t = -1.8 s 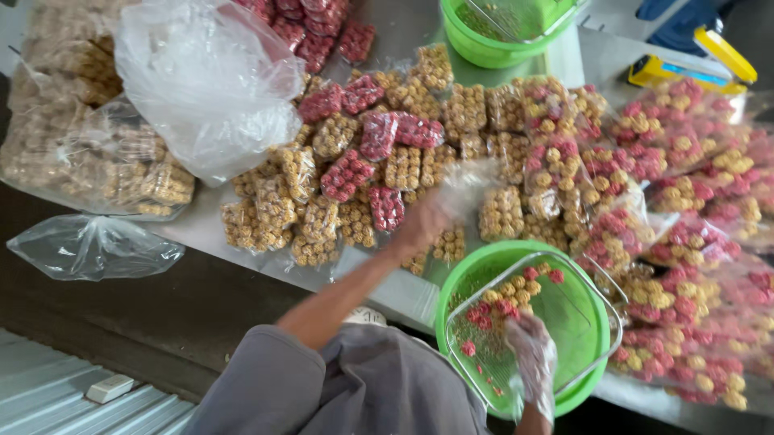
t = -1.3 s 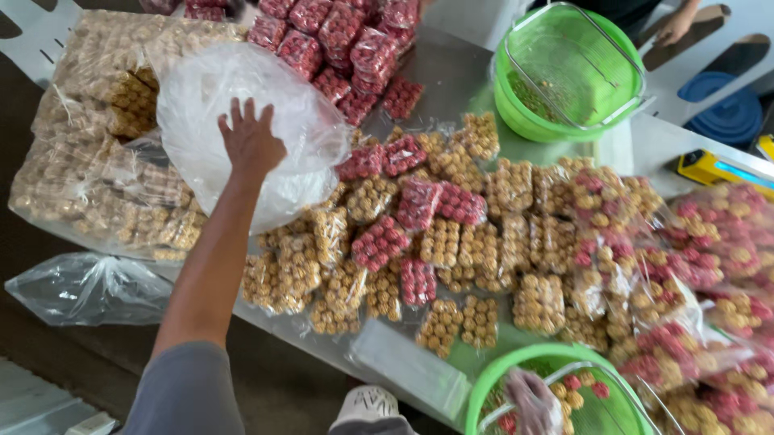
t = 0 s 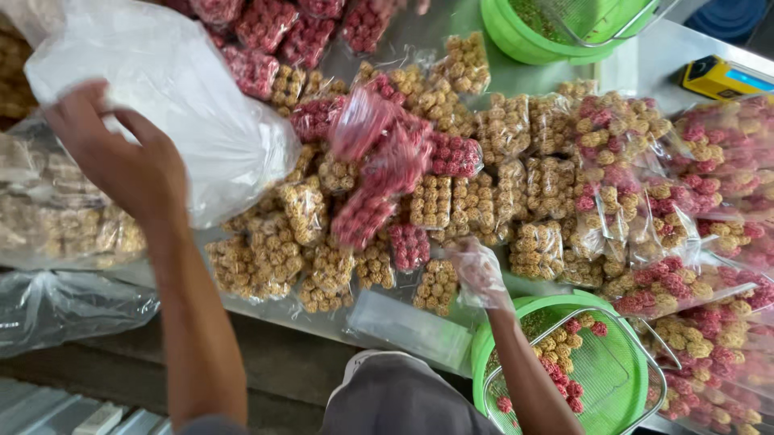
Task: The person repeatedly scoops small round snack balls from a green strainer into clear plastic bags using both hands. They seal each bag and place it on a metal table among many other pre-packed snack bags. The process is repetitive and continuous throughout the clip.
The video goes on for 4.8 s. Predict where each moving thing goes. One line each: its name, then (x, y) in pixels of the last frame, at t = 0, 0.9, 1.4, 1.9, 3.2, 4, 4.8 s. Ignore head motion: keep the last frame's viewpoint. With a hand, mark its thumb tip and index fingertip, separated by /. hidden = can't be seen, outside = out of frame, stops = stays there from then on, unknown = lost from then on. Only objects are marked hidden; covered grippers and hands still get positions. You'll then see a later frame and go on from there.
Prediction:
yellow snack ball packet: hidden (495, 252) outside outside outside outside outside
red snack ball packet: hidden (368, 265) (514, 403) outside (581, 428) (601, 430) (545, 411)
left hand: (158, 122)/(152, 113) (386, 283)/(365, 269) (580, 410)/(578, 399) outside/(587, 433) outside outside outside
right hand: (447, 251)/(449, 243) (535, 275)/(539, 263) outside outside outside outside outside

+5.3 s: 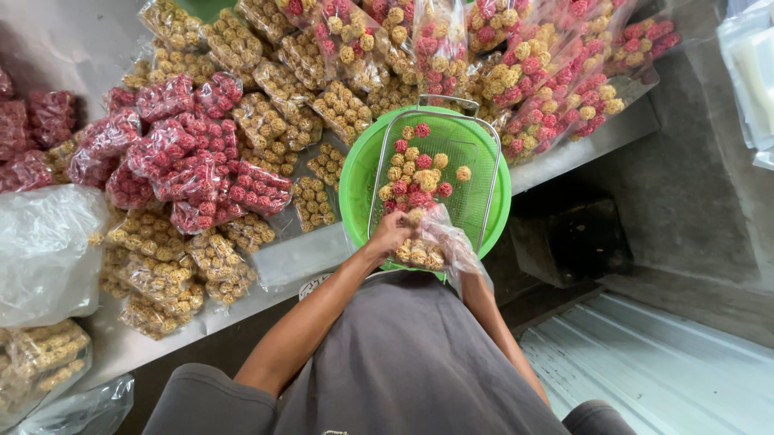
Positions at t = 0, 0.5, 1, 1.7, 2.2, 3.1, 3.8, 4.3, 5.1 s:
yellow snack ball packet: (422, 242) (422, 251) (342, 213) (293, 150) stops
red snack ball packet: (410, 237) (408, 265) (365, 219) (329, 144) stops
clear bag for mixed snack balls: hidden hidden hidden hidden hidden (403, 212) (398, 184) (413, 182) (407, 204)
left hand: (414, 230)/(415, 223) (417, 237)/(417, 232) (323, 197)/(325, 197) (269, 269)/(249, 277) (288, 220)/(288, 215) (370, 202)/(378, 194) (361, 174)/(365, 147) (406, 208)/(431, 164) (369, 231)/(387, 181)
right hand: (427, 223)/(422, 221) (422, 224)/(418, 224) (452, 211)/(452, 212) (440, 218)/(443, 218) (351, 197)/(346, 182) (411, 214)/(391, 185) (409, 182)/(414, 184) (431, 181)/(421, 174) (422, 187)/(414, 164)

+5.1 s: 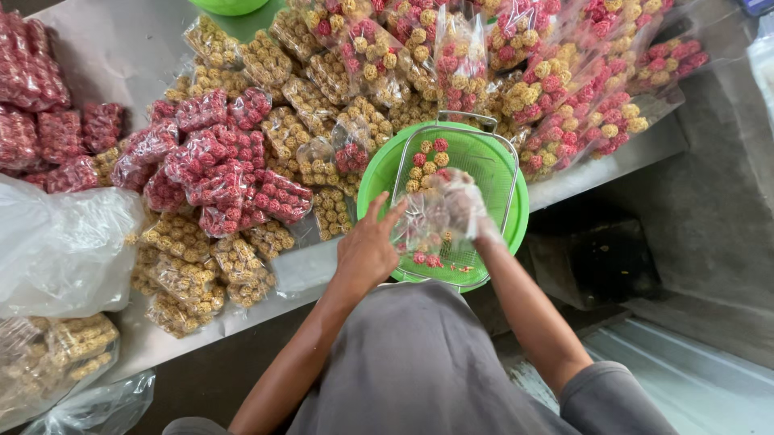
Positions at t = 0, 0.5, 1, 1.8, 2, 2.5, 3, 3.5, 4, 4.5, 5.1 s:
clear bag for mixed snack balls: (420, 224) (413, 220) (416, 215) (413, 199) (425, 193) (420, 201) (426, 206) (421, 201) (418, 198) (421, 198) (415, 199)
left hand: (382, 248)/(402, 200) (402, 257)/(391, 187) (408, 245)/(393, 180) (395, 224)/(389, 168) (404, 225)/(407, 163) (413, 234)/(400, 168) (429, 240)/(416, 171) (412, 218)/(406, 162) (410, 218)/(398, 164) (412, 233)/(409, 168) (411, 230)/(401, 168)
right hand: (436, 205)/(429, 183) (414, 223)/(422, 189) (448, 221)/(451, 198) (458, 181)/(452, 179) (411, 233)/(406, 216) (421, 238)/(422, 216) (439, 206)/(435, 185) (416, 256)/(425, 221) (417, 238)/(422, 222) (454, 197)/(459, 178) (395, 263)/(403, 235)

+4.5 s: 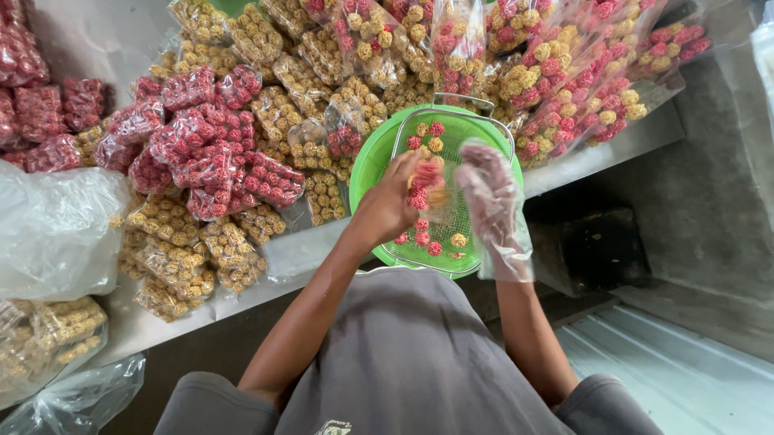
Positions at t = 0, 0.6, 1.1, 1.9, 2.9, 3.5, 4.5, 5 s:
clear bag for mixed snack balls: (427, 184) (421, 184) (427, 193) (438, 196) (431, 188) (439, 191) (450, 177) (452, 179)
left hand: (417, 218)/(415, 153) (417, 216)/(407, 153) (421, 230)/(423, 160) (407, 219)/(426, 160) (416, 198)/(418, 151) (425, 205)/(421, 152) (431, 195)/(448, 141) (423, 195)/(446, 150)
right hand: (461, 182)/(466, 163) (398, 250)/(407, 223) (442, 203)/(449, 184) (416, 212)/(427, 173) (459, 204)/(479, 178) (424, 265)/(425, 228) (500, 169)/(500, 158) (399, 235)/(396, 222)

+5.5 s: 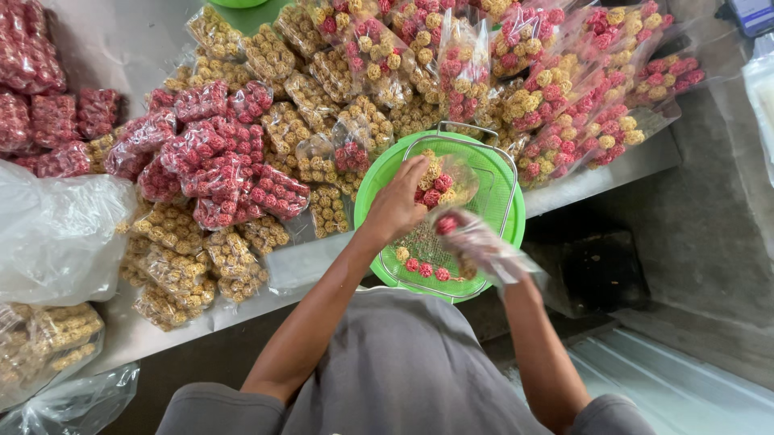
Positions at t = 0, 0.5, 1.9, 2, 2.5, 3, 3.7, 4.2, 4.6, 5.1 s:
yellow snack ball packet: (314, 160) (314, 160) (314, 160) (314, 160) (314, 160) (314, 160) (314, 160) (314, 160) (314, 160) (355, 129)
red snack ball packet: (351, 155) (351, 155) (351, 155) (351, 155) (351, 155) (351, 155) (351, 155) (351, 155) (351, 155) (365, 135)
clear bag for mixed snack balls: (443, 185) (439, 188) (432, 193) (435, 197) (442, 210) (420, 179) (351, 167) (329, 42) (329, 67) (329, 67)
left hand: (428, 208)/(423, 160) (426, 212)/(423, 161) (412, 205)/(425, 162) (411, 206)/(422, 167) (428, 230)/(438, 177) (400, 203)/(410, 140) (336, 172)/(326, 126) (327, 63)/(301, 19) (323, 156)/(314, 149) (361, 132)/(358, 128)
right hand: (442, 241)/(438, 225) (446, 197)/(448, 176) (429, 255)/(425, 252) (429, 270)/(418, 262) (471, 211)/(476, 200) (402, 254)/(403, 248) (390, 167)/(401, 126) (417, 219)/(417, 213) (426, 223)/(431, 214) (428, 215)/(425, 207)

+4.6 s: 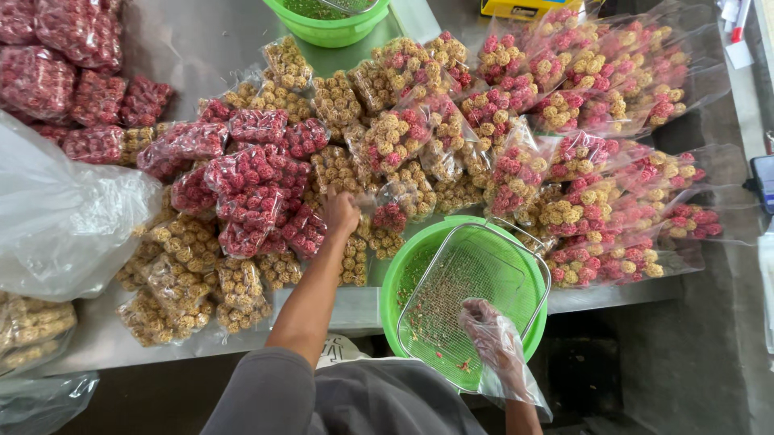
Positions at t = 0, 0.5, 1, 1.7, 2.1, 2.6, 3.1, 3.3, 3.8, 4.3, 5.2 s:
yellow snack ball packet: (363, 203) (403, 196) (449, 302) (470, 265) (470, 265) (470, 265) (470, 265) (468, 262) (488, 326) (485, 327) (458, 308)
red snack ball packet: (389, 215) (410, 202) (466, 326) (481, 329) (497, 342) (474, 324) (473, 310) (470, 309) (474, 366) (480, 377) (469, 343)
left hand: (361, 207)/(353, 198) (406, 196)/(403, 191) (451, 269)/(440, 263) (469, 312)/(462, 285) (456, 291)/(462, 282) (453, 287)/(443, 275) (462, 285)/(450, 292) (463, 282)/(455, 289) (473, 312)/(464, 316) (472, 322)/(468, 322) (462, 342)/(468, 322)
right hand: (459, 317)/(463, 306) (461, 309)/(456, 295) (466, 318)/(466, 307) (499, 337)/(503, 325) (536, 348)/(532, 334) (486, 307)/(488, 298) (489, 276)/(497, 278) (482, 271)/(482, 273) (489, 331)/(481, 328) (492, 338)/(490, 332) (491, 315)/(488, 319)

